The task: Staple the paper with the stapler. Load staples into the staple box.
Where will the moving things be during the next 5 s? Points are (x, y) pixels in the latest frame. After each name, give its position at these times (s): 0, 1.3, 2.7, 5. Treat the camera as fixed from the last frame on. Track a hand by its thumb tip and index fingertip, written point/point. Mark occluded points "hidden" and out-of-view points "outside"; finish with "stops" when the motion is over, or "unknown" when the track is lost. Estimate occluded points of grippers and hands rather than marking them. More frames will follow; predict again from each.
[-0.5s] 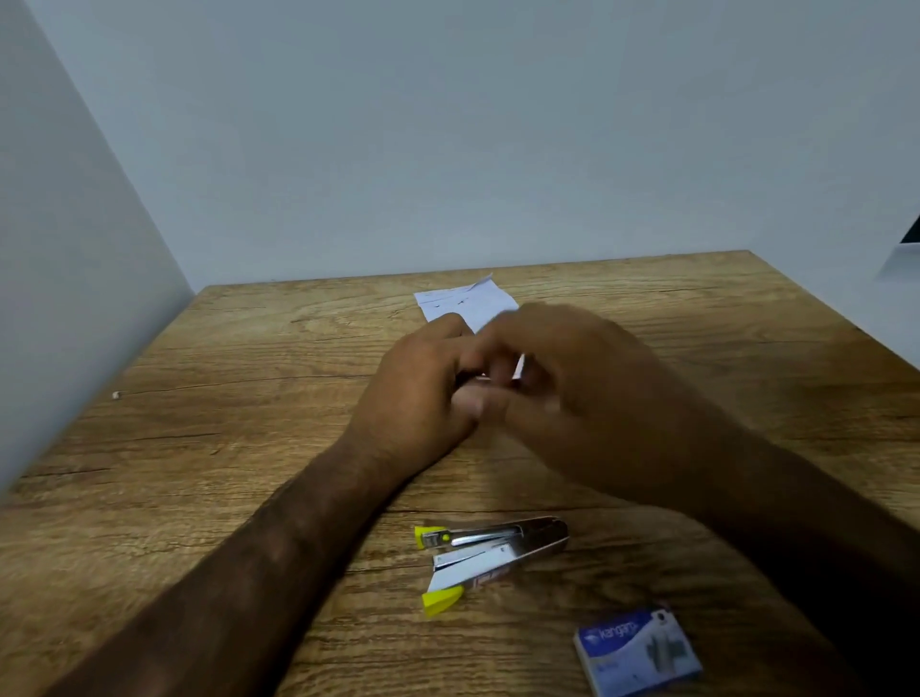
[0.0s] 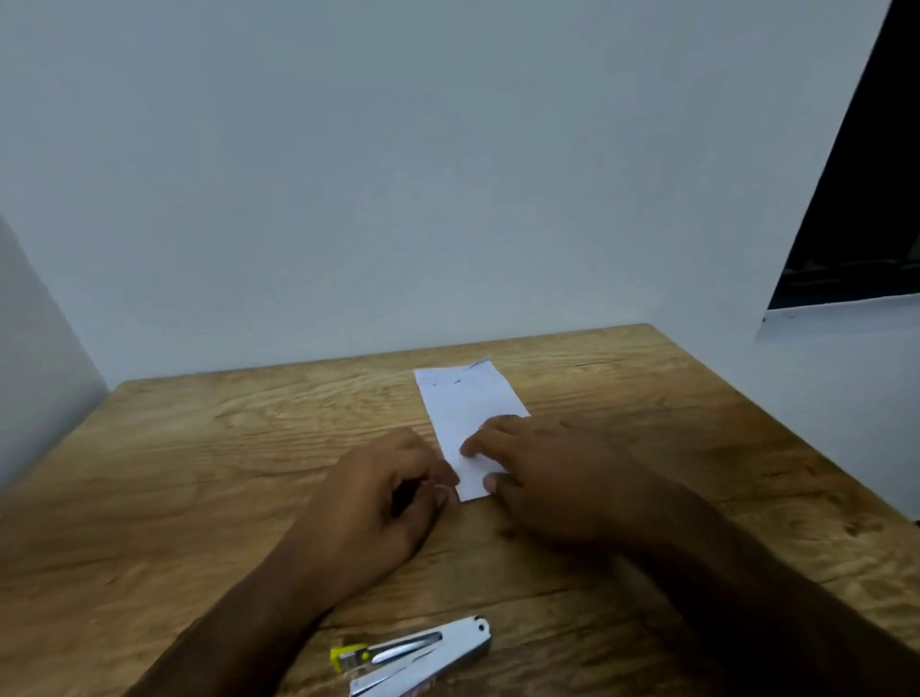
white paper sheets: (474, 417) (643, 359) (651, 367) (651, 367)
blue staple box: outside outside (567, 694) (560, 689)
small strip of staples: hidden outside hidden (544, 682)
left hand: (440, 490)/(461, 488) (440, 501)/(461, 497) outside/(522, 689) outside/(524, 673)
right hand: (483, 471)/(460, 445) (648, 373)/(623, 348) outside/(565, 684) outside

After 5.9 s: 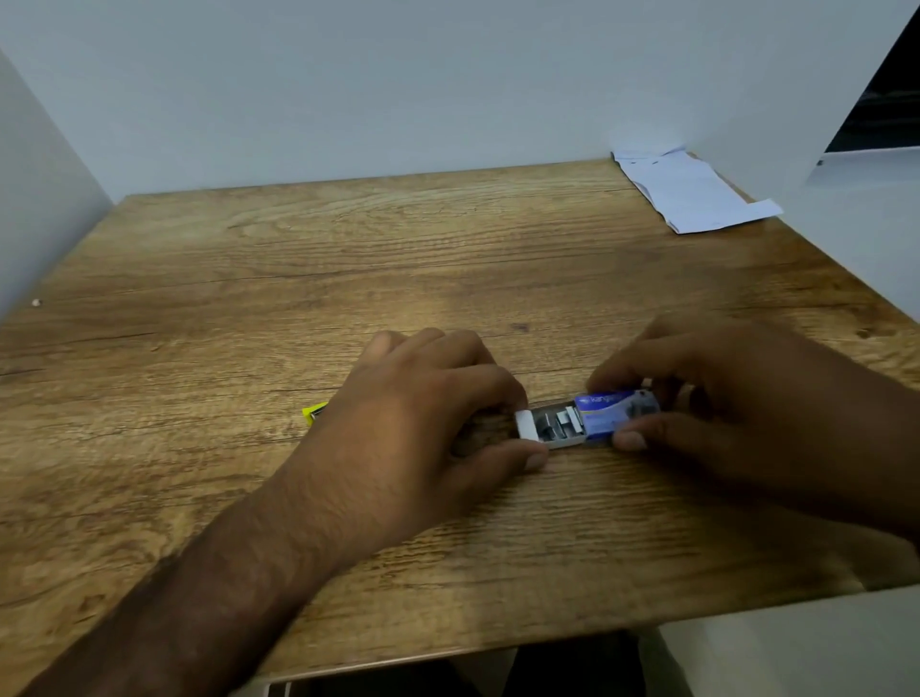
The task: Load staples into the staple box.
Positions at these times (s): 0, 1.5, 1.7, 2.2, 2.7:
white and yellow stapler: (315, 411) (319, 441) (326, 415) (408, 253) (411, 192)
blue staple box: (592, 417) (354, 405) (380, 394) (419, 240) (419, 181)
left hand: (560, 449)/(532, 413) (379, 467)/(344, 345) (372, 437)/(358, 375) (411, 266)/(406, 234) (413, 200)/(407, 177)
right hand: (604, 448)/(566, 388) (356, 440)/(340, 401) (403, 423)/(369, 383) (431, 267)/(417, 241) (425, 200)/(414, 179)

